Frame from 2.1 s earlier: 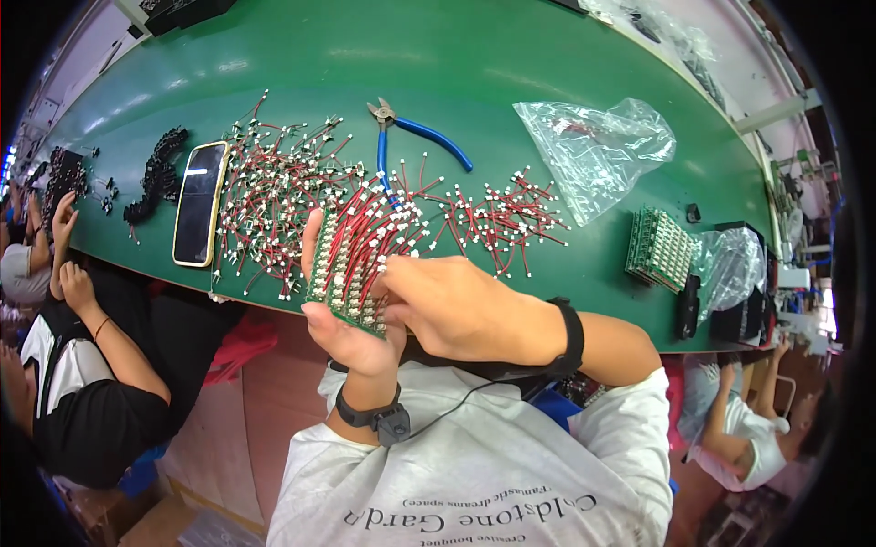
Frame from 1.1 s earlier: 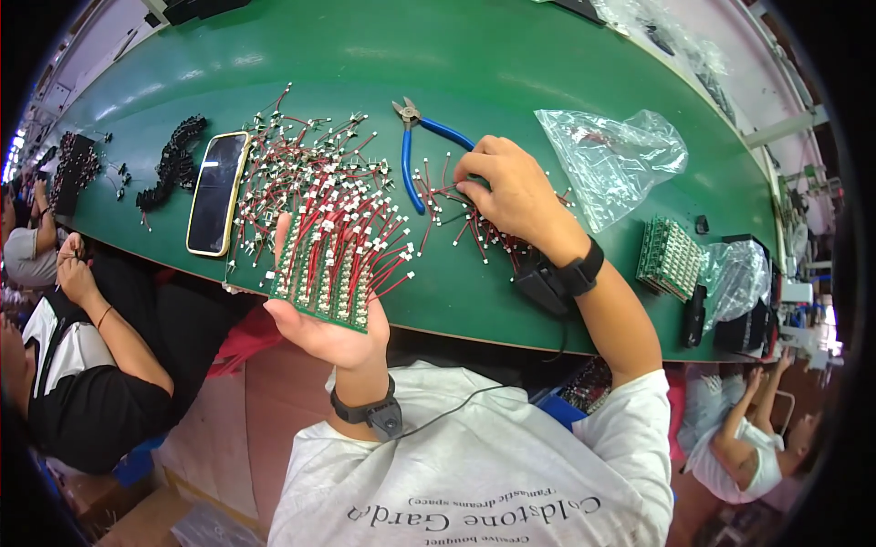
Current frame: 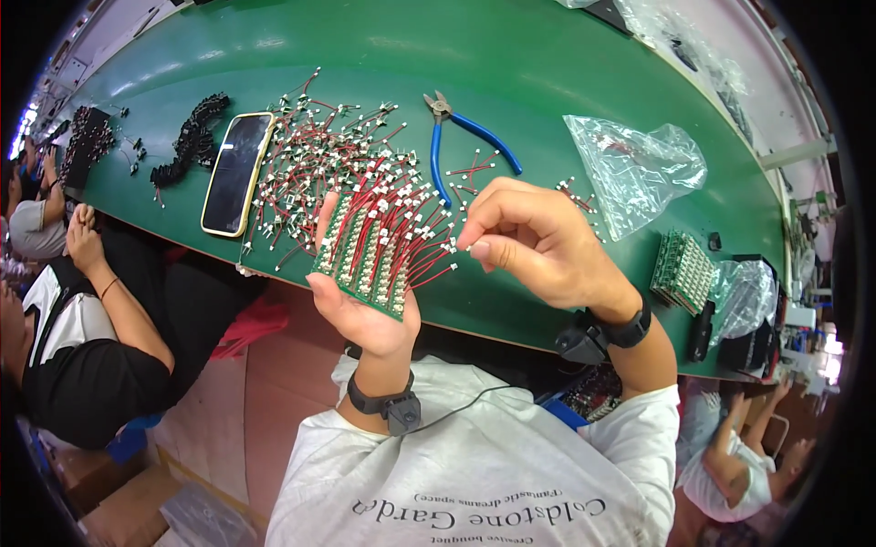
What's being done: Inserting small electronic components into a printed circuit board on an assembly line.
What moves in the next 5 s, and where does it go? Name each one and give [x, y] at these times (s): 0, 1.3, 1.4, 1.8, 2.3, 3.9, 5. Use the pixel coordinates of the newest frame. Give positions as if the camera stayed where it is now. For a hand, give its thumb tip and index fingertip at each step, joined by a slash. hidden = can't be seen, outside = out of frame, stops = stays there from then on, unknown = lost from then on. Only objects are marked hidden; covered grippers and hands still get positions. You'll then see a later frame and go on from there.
green circuit board full of red wires: [367, 256] [411, 266] [411, 265] [404, 266] [550, 308] [585, 410] hidden
red wire with white plugs: [463, 249] [440, 291] [439, 293] [434, 288] hidden hidden hidden
left hand: [297, 277]/[331, 194] [387, 307]/[369, 198] [382, 306]/[369, 197] [352, 302]/[359, 201] [466, 270]/[556, 235] [534, 314]/[544, 279] [540, 318]/[554, 303]
right hand: [475, 253]/[467, 246] [454, 326]/[456, 312] [455, 326]/[457, 313] [446, 325]/[444, 313] [602, 314]/[588, 284] [601, 413]/[598, 408] [673, 289]/[701, 265]

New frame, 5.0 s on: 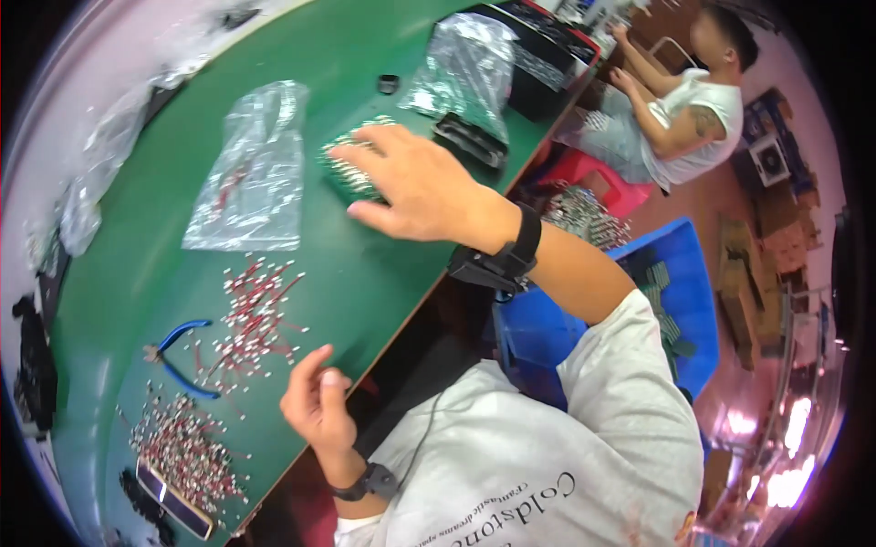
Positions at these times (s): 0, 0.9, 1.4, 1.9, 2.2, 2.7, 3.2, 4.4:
green circuit board with white sockets: [356, 157] [363, 145] [305, 444] [257, 479] [265, 480] [256, 449] [258, 440] [276, 443]
red wire with white plugs: hidden hidden hidden hidden hidden [246, 338] [231, 349] [253, 404]
left hand: [328, 372]/[324, 348] [340, 375]/[337, 353] [271, 440]/[267, 396] [221, 511]/[210, 445] [227, 514]/[220, 446] [215, 491]/[216, 412] [216, 485]/[216, 405] [250, 494]/[235, 411]
right hand: [369, 197]/[353, 150] [372, 179]/[353, 94] [351, 425]/[277, 445] [249, 372]/[229, 355] [235, 348]/[229, 342] [251, 334]/[218, 322] [238, 355]/[228, 351] [278, 404]/[257, 402]

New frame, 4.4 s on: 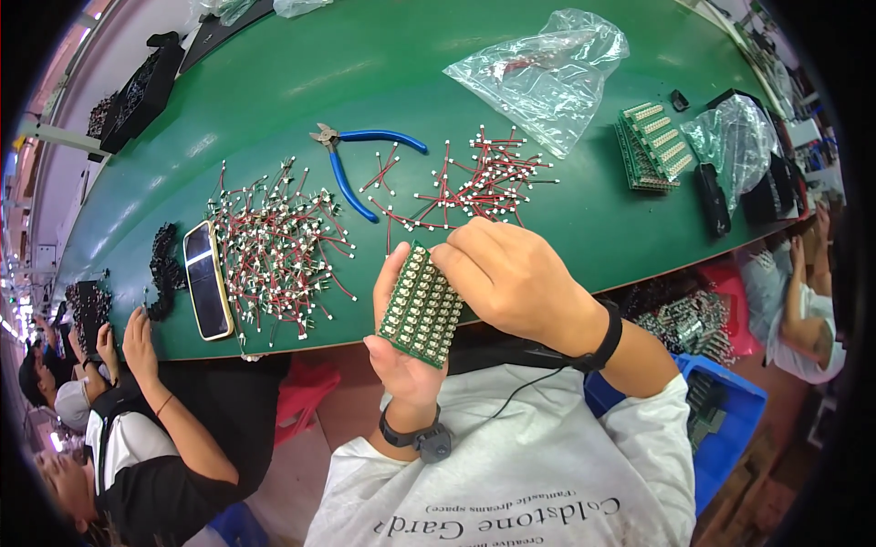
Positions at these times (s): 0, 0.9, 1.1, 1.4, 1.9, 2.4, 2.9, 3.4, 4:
green circuit board with white sockets: [422, 306] [432, 311] [436, 307] [431, 311] [354, 328] [348, 332] [356, 324] [379, 319] [386, 326]
red wire with white plugs: [434, 253] [436, 253] [440, 249] [440, 254] [364, 256] [363, 262] [370, 252] [399, 243] [400, 252]
red wire with white plugs: hidden hidden hidden hidden hidden hidden [420, 180] [392, 281] [392, 278]
left hand: [356, 339]/[398, 245] [388, 363]/[405, 250] [398, 359]/[407, 249] [412, 368]/[420, 261] [300, 373]/[327, 276] [296, 370]/[324, 279] [300, 354]/[331, 269] [331, 368]/[348, 264] [341, 381]/[353, 271]
right hand: [458, 272]/[446, 255] [448, 258]/[454, 254] [451, 259]/[456, 255] [458, 264]/[459, 261] [386, 199]/[384, 193] [396, 207]/[398, 198] [423, 172]/[414, 168] [401, 284]/[398, 275] [404, 283]/[403, 276]

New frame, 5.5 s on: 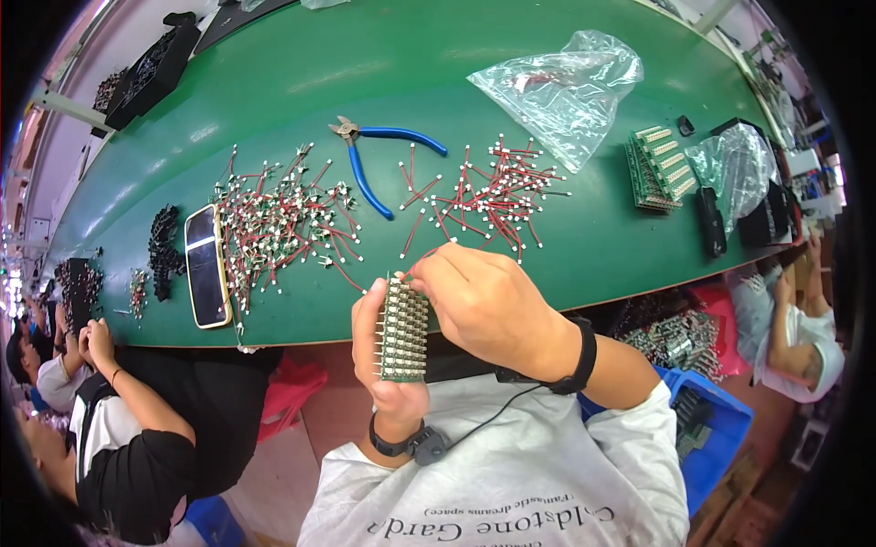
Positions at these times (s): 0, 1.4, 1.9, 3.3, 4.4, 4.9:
green circuit board with white sockets: [404, 330] [367, 315] [386, 324] [360, 320] [414, 323] [373, 324]
red wire with white plugs: [411, 278] [388, 253] hidden hidden hidden hidden
red wire with white plugs: hidden [415, 276] [398, 277] [404, 270] hidden hidden
red wire with white plugs: hidden hidden hidden [447, 252] [414, 278] hidden
left hand: [369, 391]/[377, 279] [300, 354]/[333, 263] [338, 377]/[347, 270] [298, 362]/[324, 269] [393, 375]/[386, 271] [318, 381]/[338, 272]
right hand: [425, 289]/[428, 282] [427, 273]/[418, 266] [412, 286]/[411, 271] [456, 261]/[449, 251] [430, 289]/[429, 283] [419, 237]/[417, 214]

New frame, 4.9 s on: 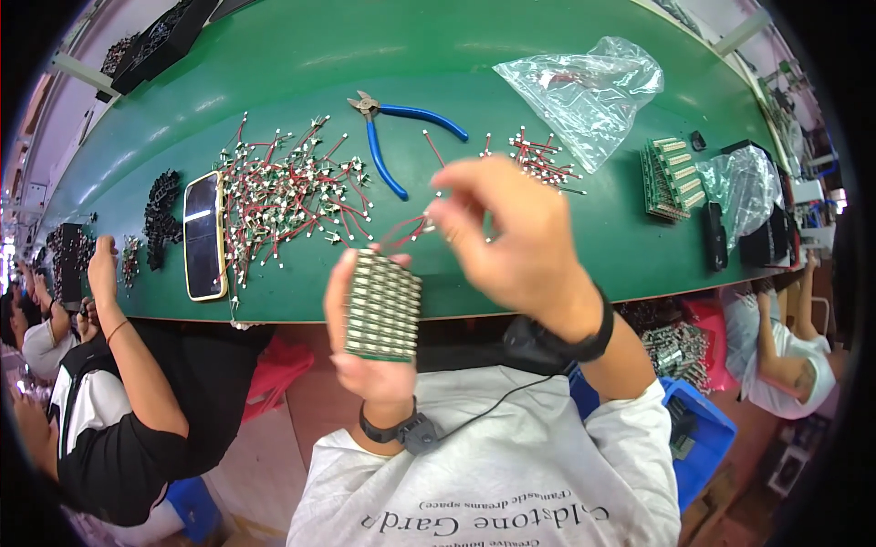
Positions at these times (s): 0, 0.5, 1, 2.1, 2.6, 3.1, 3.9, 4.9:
green circuit board with white sockets: [382, 306] [352, 305] [377, 306] [398, 301] [414, 306] [383, 295] [405, 305] [415, 306]
red wire with white plugs: [419, 218] [410, 222] [392, 274] [404, 262] [418, 263] [425, 241] hidden hidden
red wire with white plugs: hidden hidden hidden hidden hidden [487, 238] [425, 268] [429, 269]
left hand: [322, 362]/[347, 250] [292, 346]/[316, 252] [321, 355]/[338, 251] [368, 348]/[369, 250] [381, 352]/[386, 253] [325, 332]/[346, 240] [348, 347]/[370, 247] [366, 355]/[381, 252]
right hand: [439, 219]/[440, 195] [427, 220]/[420, 213] [408, 283]/[405, 274] [414, 272]/[419, 268] [429, 270]/[437, 270] [499, 237]/[500, 236] [433, 285]/[437, 275] [444, 282]/[438, 264]

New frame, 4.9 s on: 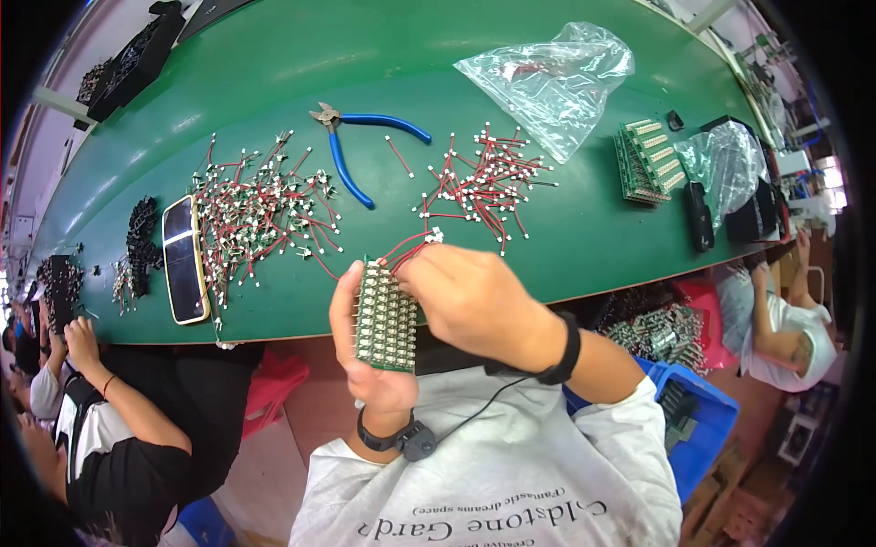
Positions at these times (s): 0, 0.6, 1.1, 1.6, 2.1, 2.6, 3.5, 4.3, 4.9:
green circuit board with white sockets: [385, 317] [363, 312] [376, 319] [377, 322] [375, 321] [374, 321] [340, 315] [353, 316] [371, 314]
red wire with white plugs: hidden [481, 232] [381, 296] [370, 287] [371, 286] [372, 286] hidden hidden hidden
red wire with white plugs: [400, 156] [400, 156] [400, 156] [400, 156] [400, 156] [400, 156] [392, 139] [365, 286] [380, 280]
left hand: [338, 370]/[349, 264] [305, 359]/[321, 260] [337, 375]/[334, 269] [358, 381]/[333, 275] [359, 385]/[338, 275] [359, 384]/[350, 274] [293, 362]/[301, 266] [302, 360]/[319, 262] [347, 363]/[341, 265]
right hand: [414, 289]/[405, 273] [492, 233]/[489, 226] [398, 296]/[391, 286] [383, 292]/[379, 282] [379, 294]/[383, 287] [389, 292]/[380, 283] [399, 138]/[399, 130] [381, 298]/[378, 289] [393, 293]/[399, 289]

